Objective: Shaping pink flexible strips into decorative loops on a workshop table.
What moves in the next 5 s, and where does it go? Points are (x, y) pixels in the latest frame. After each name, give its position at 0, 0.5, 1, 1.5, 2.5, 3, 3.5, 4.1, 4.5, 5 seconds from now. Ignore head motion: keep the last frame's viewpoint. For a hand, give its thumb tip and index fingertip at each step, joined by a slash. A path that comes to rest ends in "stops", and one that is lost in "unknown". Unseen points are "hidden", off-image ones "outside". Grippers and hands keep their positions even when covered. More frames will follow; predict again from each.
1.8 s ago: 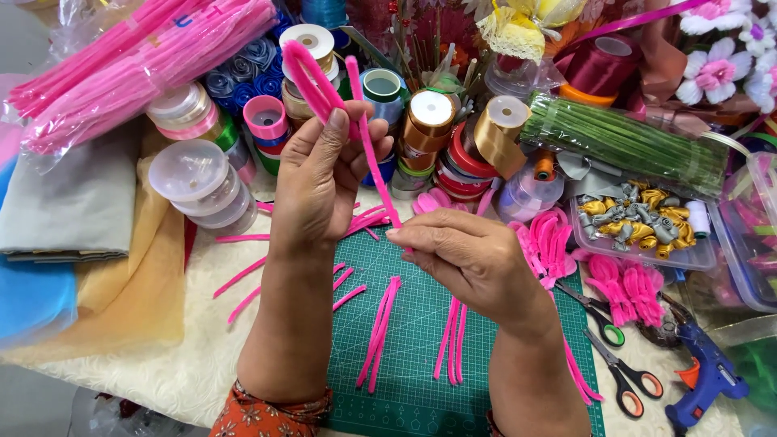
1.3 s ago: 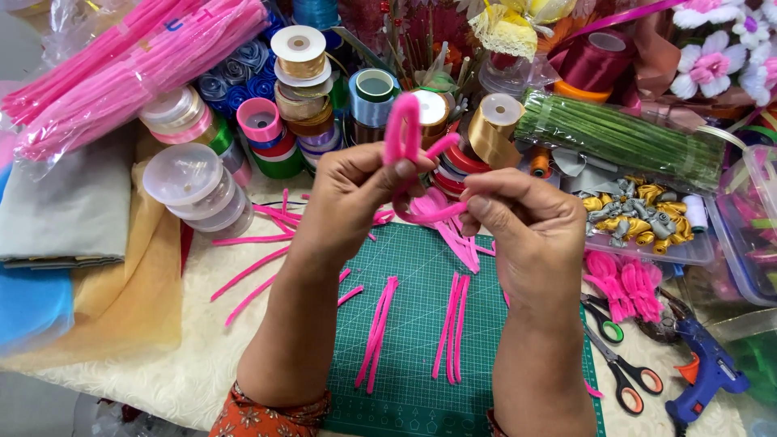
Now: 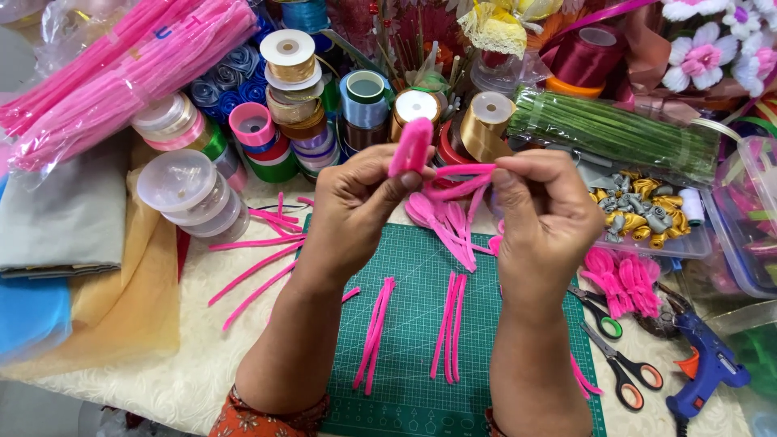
looped pink pipe cleaner bunch: (410, 151) (388, 136) (379, 128) (381, 135) (444, 223) (445, 223) (445, 219) (456, 205) (460, 208) (463, 211)
short pink pipe cleaner: (461, 182) (425, 167) (411, 186) (406, 169) hidden hidden hidden (538, 181) (531, 184) (504, 193)
left hand: (418, 176)/(435, 172) (411, 170)/(433, 181) (392, 158)/(413, 163) (393, 177)/(404, 193) (453, 246)/(455, 267) (455, 247)/(456, 265) (460, 248)/(459, 271) (442, 222)/(451, 227) (448, 226)/(444, 239) (450, 235)/(445, 251)
right hand: (499, 165)/(502, 168) (456, 193)/(429, 209) (442, 179)/(415, 208) (421, 245)/(431, 223) (460, 202)/(444, 196) (459, 198)/(446, 200) (463, 204)/(458, 205) (591, 156)/(580, 158) (569, 153)/(564, 158) (520, 162)/(516, 164)

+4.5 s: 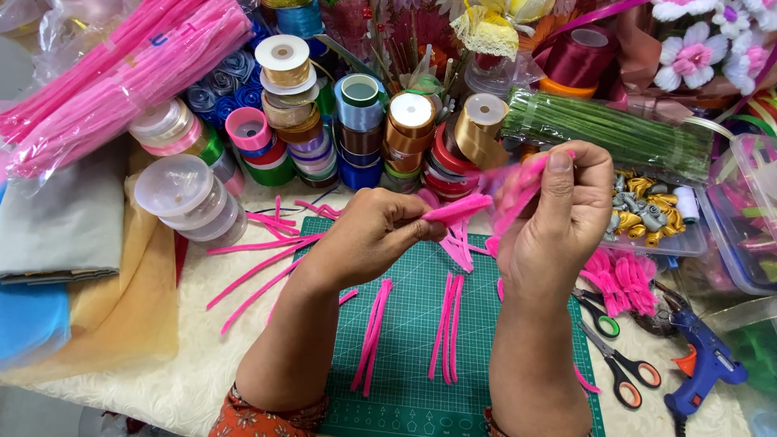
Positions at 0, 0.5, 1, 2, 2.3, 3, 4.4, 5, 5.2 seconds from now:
looped pink pipe cleaner bunch: (455, 209) (458, 212) (457, 204) (459, 198) (456, 198) (449, 198) (429, 197) (415, 196) (415, 197)
short pink pipe cleaner: (524, 185) (498, 193) hidden hidden hidden hidden hidden hidden hidden
left hand: (443, 227)/(440, 240) (445, 236)/(441, 252) (439, 229)/(450, 235) (447, 229)/(455, 216) (453, 219)/(463, 196) (450, 200)/(453, 197) (447, 199)/(451, 192) (440, 195)/(443, 183) (440, 192)/(443, 186)
right hand: (560, 153)/(556, 158) (512, 163)/(509, 165) (493, 181)/(486, 175) (480, 177)/(498, 159) (465, 182)/(484, 161) (454, 187)/(473, 165) (454, 188)/(460, 181) (449, 186)/(446, 181) (448, 186)/(443, 178)

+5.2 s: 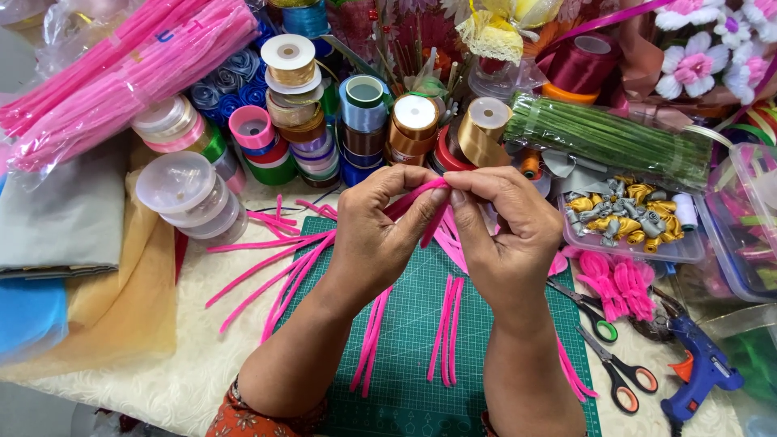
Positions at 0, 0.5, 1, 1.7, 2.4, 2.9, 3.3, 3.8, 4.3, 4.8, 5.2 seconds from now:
looped pink pipe cleaner bunch: (420, 198) (413, 182) (419, 189) (431, 192) (427, 195) (411, 181) (417, 170) (426, 164) (414, 154) (169, 139) (179, 141)
left hand: (445, 193)/(448, 187) (429, 176)/(434, 169) (427, 177)/(431, 172) (426, 177)/(434, 163) (431, 178)/(430, 154) (404, 159)/(384, 128) (415, 155)/(402, 134) (444, 169)/(450, 158) (436, 161)/(442, 156) (183, 146)/(191, 121) (198, 153)/(208, 126)
right hand: (453, 187)/(448, 179) (427, 202)/(433, 162) (434, 200)/(433, 163) (434, 196)/(440, 161) (432, 201)/(431, 162) (418, 193)/(427, 179) (417, 190)/(433, 176) (430, 183)/(442, 172) (423, 182)/(435, 175) (352, 208)/(344, 201) (316, 251)/(324, 254)

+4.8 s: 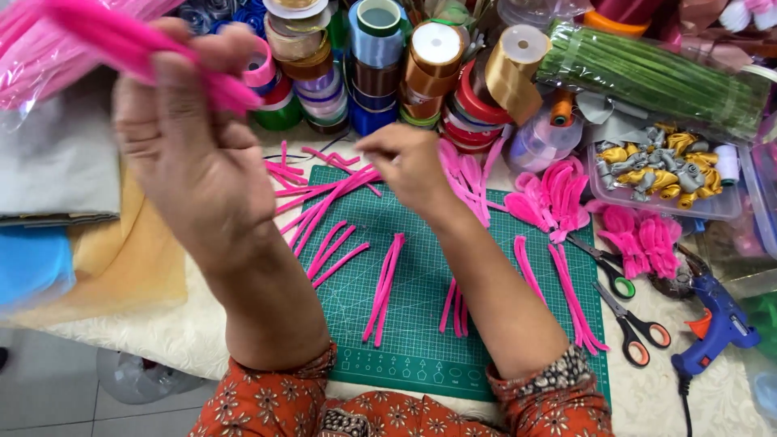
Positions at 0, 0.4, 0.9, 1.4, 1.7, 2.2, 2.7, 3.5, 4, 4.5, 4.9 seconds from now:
looped pink pipe cleaner bunch: (152, 55) (164, 56) (273, 31) (324, 36) (323, 36) (328, 38) (320, 36) (378, 49) (455, 89) (467, 95) (473, 103)
long pink pipe cleaner: hidden hidden (466, 87) (474, 140) (460, 138) (439, 138) (452, 138) (437, 132) (461, 102) (492, 153) (504, 153)
left hand: (170, 64)/(176, 32) (187, 72)/(198, 39) (294, 34)/(303, 22) (341, 45)/(352, 33) (341, 42)/(353, 33) (349, 43)/(359, 40) (338, 41)/(347, 31) (386, 67)/(394, 48) (447, 104)/(454, 87) (466, 113)/(472, 72) (474, 121)/(487, 71)
right hand: (363, 153)/(354, 145) (324, 200)/(333, 203) (485, 96)/(488, 78) (513, 177)/(529, 171) (487, 167)/(503, 163) (453, 169)/(467, 165) (476, 160)/(483, 163) (442, 153)/(455, 144) (470, 115)/(471, 113) (485, 142)/(477, 116) (498, 140)/(486, 105)

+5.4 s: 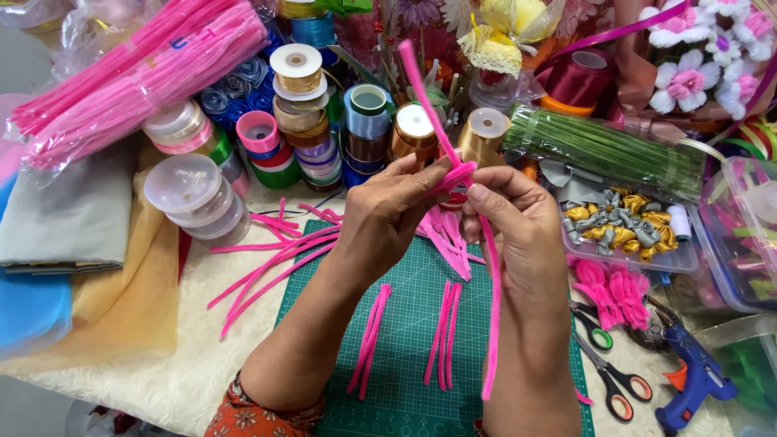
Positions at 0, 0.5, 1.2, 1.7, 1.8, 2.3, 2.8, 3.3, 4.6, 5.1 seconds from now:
looped pink pipe cleaner bunch: (454, 178) (463, 185) (469, 218) (459, 207) (459, 207) (444, 204) (438, 204) (439, 207) (440, 222) (443, 228)
long pink pipe cleaner: (482, 216) (475, 201) (474, 234) (484, 217) (484, 217) (485, 206) (469, 205) (498, 183) (481, 167) (487, 179)
left hand: (445, 189)/(455, 158) (449, 197)/(465, 165) (462, 234)/(486, 207) (455, 216)/(476, 198) (453, 214)/(472, 198) (449, 217)/(464, 201) (447, 219)/(462, 201) (447, 225)/(462, 207) (459, 195)/(466, 181) (455, 206)/(456, 190)
right hand: (473, 188)/(472, 177) (473, 182)/(468, 164) (490, 175)/(461, 188) (492, 179)/(471, 183) (486, 182)/(470, 180) (485, 201)/(473, 167) (452, 219)/(472, 161) (459, 191)/(473, 161) (452, 187)/(452, 187) (454, 195)/(451, 193)

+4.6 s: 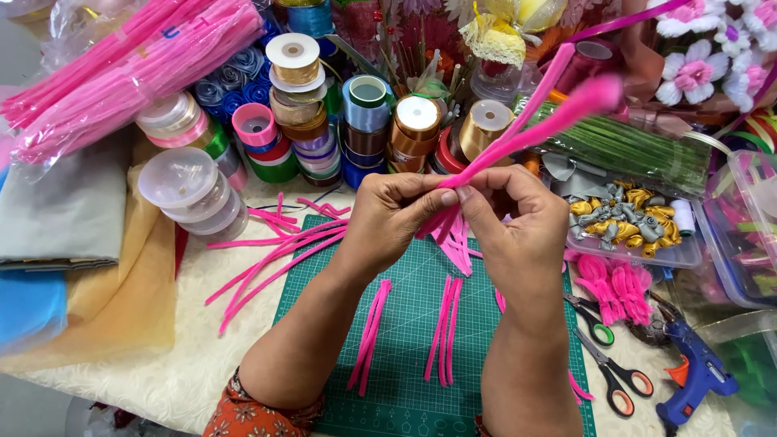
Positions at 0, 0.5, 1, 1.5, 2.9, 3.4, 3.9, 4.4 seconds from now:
looped pink pipe cleaner bunch: (443, 218) (445, 225) (446, 223) (448, 224) (441, 234) (435, 236) (438, 235) (425, 235)
long pink pipe cleaner: (486, 161) (491, 174) (480, 162) (473, 161) (487, 160) (492, 159) (481, 164) (470, 174)
left hand: (463, 190)/(469, 176) (458, 202)/(459, 186) (455, 195)/(454, 193) (455, 207)/(457, 188) (460, 218)/(458, 174) (457, 216)/(462, 190) (458, 208)/(461, 206) (454, 195)/(454, 200)
right hand: (455, 182)/(455, 182) (458, 190)/(454, 189) (453, 190)/(449, 193) (453, 194)/(449, 197) (471, 176)/(470, 184) (469, 185)/(464, 190) (475, 183)/(473, 187) (459, 198)/(466, 194)

